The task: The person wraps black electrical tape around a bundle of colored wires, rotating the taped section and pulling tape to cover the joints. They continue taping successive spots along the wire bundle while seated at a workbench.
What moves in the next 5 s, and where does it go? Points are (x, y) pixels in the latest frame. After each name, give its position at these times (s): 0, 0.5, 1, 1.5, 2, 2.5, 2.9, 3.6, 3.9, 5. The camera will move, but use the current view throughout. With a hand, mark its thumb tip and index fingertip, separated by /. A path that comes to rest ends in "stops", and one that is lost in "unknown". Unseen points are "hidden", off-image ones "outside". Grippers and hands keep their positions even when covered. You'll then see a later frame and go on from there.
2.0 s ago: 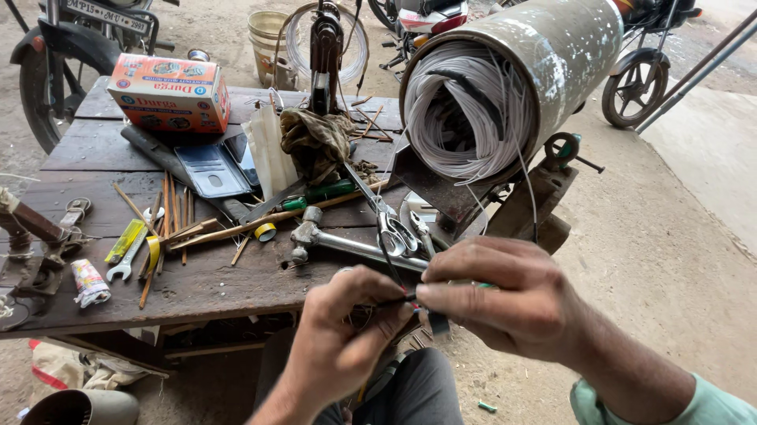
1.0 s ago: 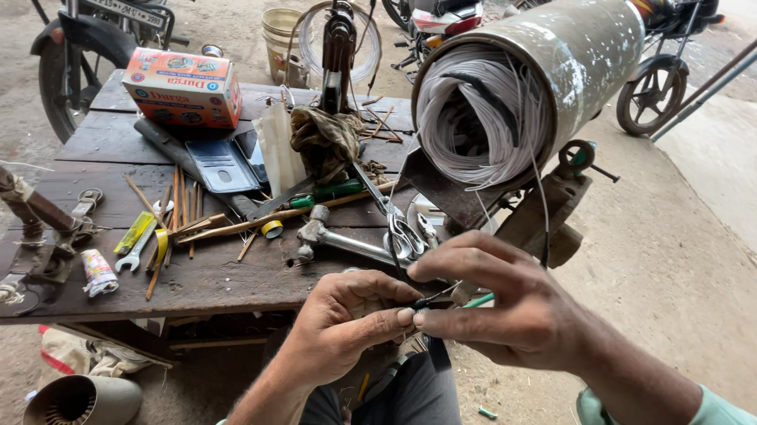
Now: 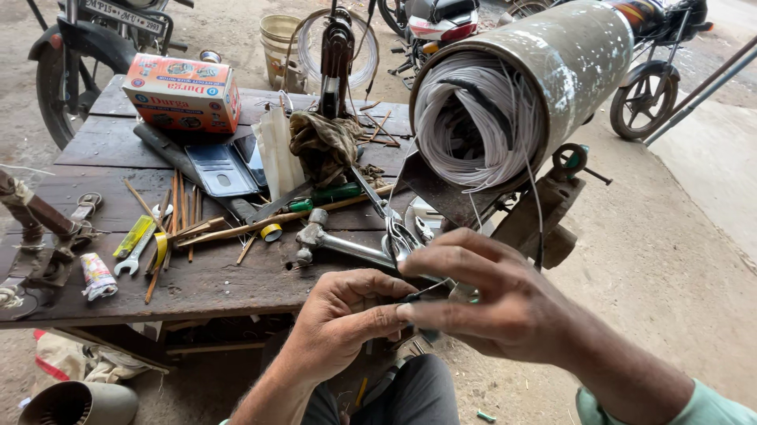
bundle of colored wires: (416, 297) (430, 305) (413, 298) (426, 304) (413, 304) (421, 316) (413, 312) (432, 312) (422, 318) (426, 318)
left hand: (400, 311)/(413, 297) (422, 302)/(420, 285) (400, 308)/(408, 294) (415, 300)/(409, 280) (395, 303)/(406, 296) (398, 306)/(403, 294) (400, 309)/(410, 296) (409, 301)/(405, 284) (392, 304)/(402, 297) (390, 297)/(401, 291)
right hand: (421, 322)/(407, 307) (407, 264)/(423, 261) (420, 314)/(412, 301) (409, 270)/(419, 264) (416, 318)/(406, 300) (436, 274)/(422, 256) (425, 326)/(416, 312) (414, 288)/(411, 270) (403, 306)/(392, 290) (405, 302)/(391, 287)

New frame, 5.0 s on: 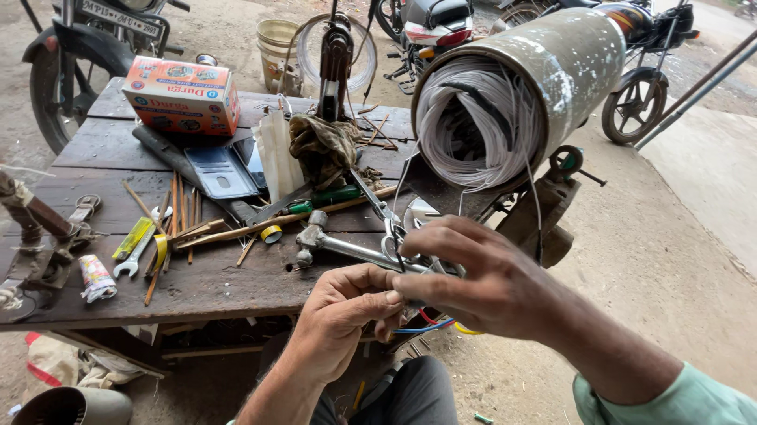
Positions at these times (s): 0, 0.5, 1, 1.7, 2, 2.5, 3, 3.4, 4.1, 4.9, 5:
left hand: (393, 296)/(403, 291) (410, 294)/(401, 277) (410, 296)/(414, 286) (417, 300)/(409, 289) (416, 331)/(411, 321) (381, 284)/(387, 292) (403, 321)/(383, 291) (411, 310)/(411, 307) (427, 324)/(418, 318) (388, 296)/(396, 299) (393, 296)/(399, 302)
right hand: (408, 300)/(395, 285) (401, 260)/(404, 251) (422, 289)/(404, 270) (422, 290)/(419, 276) (414, 285)/(408, 275) (418, 294)/(392, 280) (430, 306)/(420, 294) (416, 299)/(416, 288) (411, 295)/(415, 284) (424, 312)/(396, 294) (430, 314)/(398, 299)

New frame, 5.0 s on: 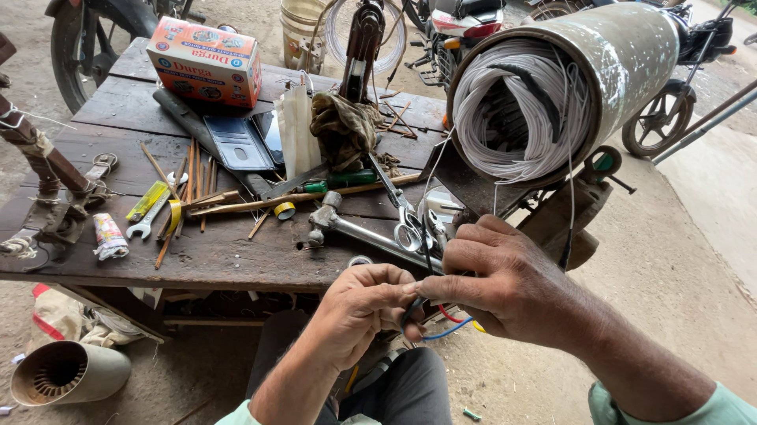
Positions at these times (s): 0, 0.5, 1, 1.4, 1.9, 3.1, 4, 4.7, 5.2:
black electrical tape roll: (360, 262) (360, 262) (360, 262) (360, 262) (360, 262) (360, 262) (401, 337) (402, 372) (490, 348)
bundle of colored wires: (445, 316) (438, 308) (440, 310) (440, 311) (448, 314) (467, 323) (449, 338) (447, 338) (446, 317)
left hand: (407, 284)/(412, 290) (425, 299)/(415, 292) (430, 306)/(426, 298) (414, 294)/(413, 282) (431, 326)/(443, 310) (302, 239)/(298, 234) (395, 360)/(386, 334) (381, 356)/(381, 367) (415, 357)/(424, 315)
right hand: (446, 304)/(415, 287) (444, 298)/(438, 288) (435, 290)/(430, 279) (438, 300)/(434, 283) (463, 303)/(443, 288) (366, 405)/(367, 389) (402, 339)/(391, 318) (398, 371)/(385, 359) (510, 343)/(465, 337)

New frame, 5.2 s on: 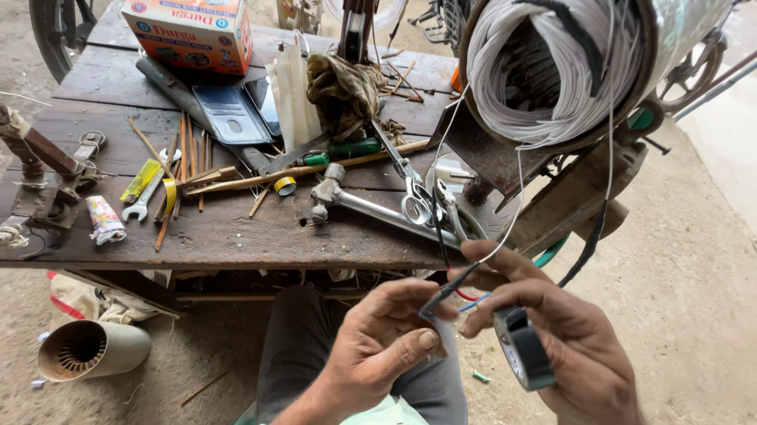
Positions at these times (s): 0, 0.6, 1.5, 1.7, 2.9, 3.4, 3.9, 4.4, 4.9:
black electrical tape roll: (523, 348) (532, 340) (491, 333) (493, 335) (486, 352) (479, 374) (524, 300) (540, 344) (582, 338)
bundle of colored wires: (459, 293) (490, 304) (510, 313) (511, 314) (503, 307) (501, 310) (482, 289) (431, 288) (445, 281)
left hand: (427, 337)/(435, 292) (445, 328)/(457, 311) (462, 340)/(475, 314) (465, 341)/(479, 318) (469, 335)/(473, 302) (459, 341)/(475, 318) (428, 322)/(442, 315) (422, 295)/(428, 285) (439, 300)/(436, 285)
right hand: (533, 324)/(482, 317) (539, 323)/(526, 295) (509, 325)/(492, 298) (512, 325)/(496, 298) (497, 340)/(486, 323) (504, 364)/(488, 308) (453, 342)/(502, 291) (479, 328)/(464, 308) (513, 349)/(475, 303)

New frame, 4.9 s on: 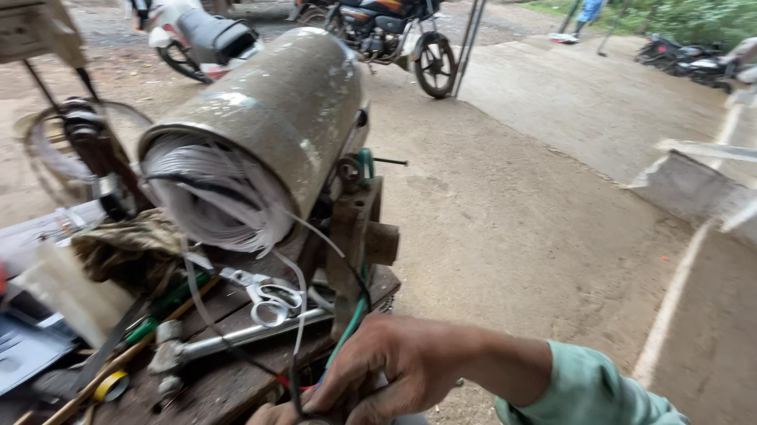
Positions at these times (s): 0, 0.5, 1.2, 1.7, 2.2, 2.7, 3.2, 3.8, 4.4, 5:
black electrical tape roll: (325, 419) (331, 397) outside (323, 384) (352, 387) (337, 421) (353, 410) (372, 396) (304, 376) (352, 389)
bundle of colored wires: (298, 380) (323, 382) (321, 372) (313, 375) (329, 365) (323, 364) (334, 355) (336, 365) (338, 358) (326, 369)
left hand: (312, 394)/(304, 382) (329, 411)/(319, 399) outside/(309, 384) (320, 405)/(310, 394) (330, 399)/(323, 376) (320, 407)/(306, 373) (326, 399)/(310, 390) (326, 395)/(314, 381) (335, 403)/(324, 384) (329, 404)/(326, 403)
right hand: outside/(305, 401) (327, 400)/(280, 391) (370, 419)/(330, 411) (310, 390)/(279, 374) (340, 377)/(316, 370) (373, 389)/(337, 387) (295, 376)/(291, 374) (353, 377)/(339, 378) (319, 401)/(318, 341) (342, 373)/(313, 367)

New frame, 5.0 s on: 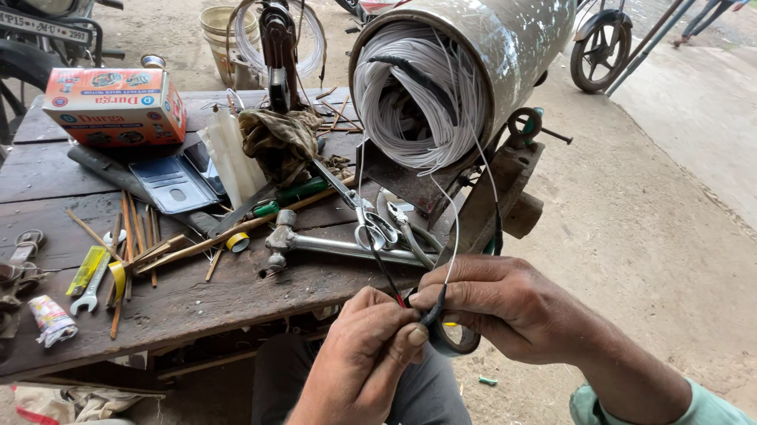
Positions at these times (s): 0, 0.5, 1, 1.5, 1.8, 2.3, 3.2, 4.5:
black electrical tape roll: (454, 335) (432, 347) (438, 319) (456, 334) (466, 340) (456, 336) (438, 330) (411, 314)
bundle of colored wires: (433, 307) (437, 298) (422, 312) (434, 303) (437, 299) (426, 302) (422, 290) (422, 280)
left hand: (425, 338)/(420, 336) (411, 327)/(412, 297) (430, 331)/(418, 313) (425, 323)/(422, 319) (427, 318)/(423, 292) (423, 321)/(416, 303) (408, 307)/(412, 290) (398, 303)/(403, 282)
right hand: (448, 317)/(425, 299) (491, 351)/(444, 331) (423, 287)/(401, 288) (452, 317)/(440, 296) (461, 304)/(438, 308) (417, 282)/(405, 271) (473, 312)/(435, 306) (457, 321)/(420, 306)

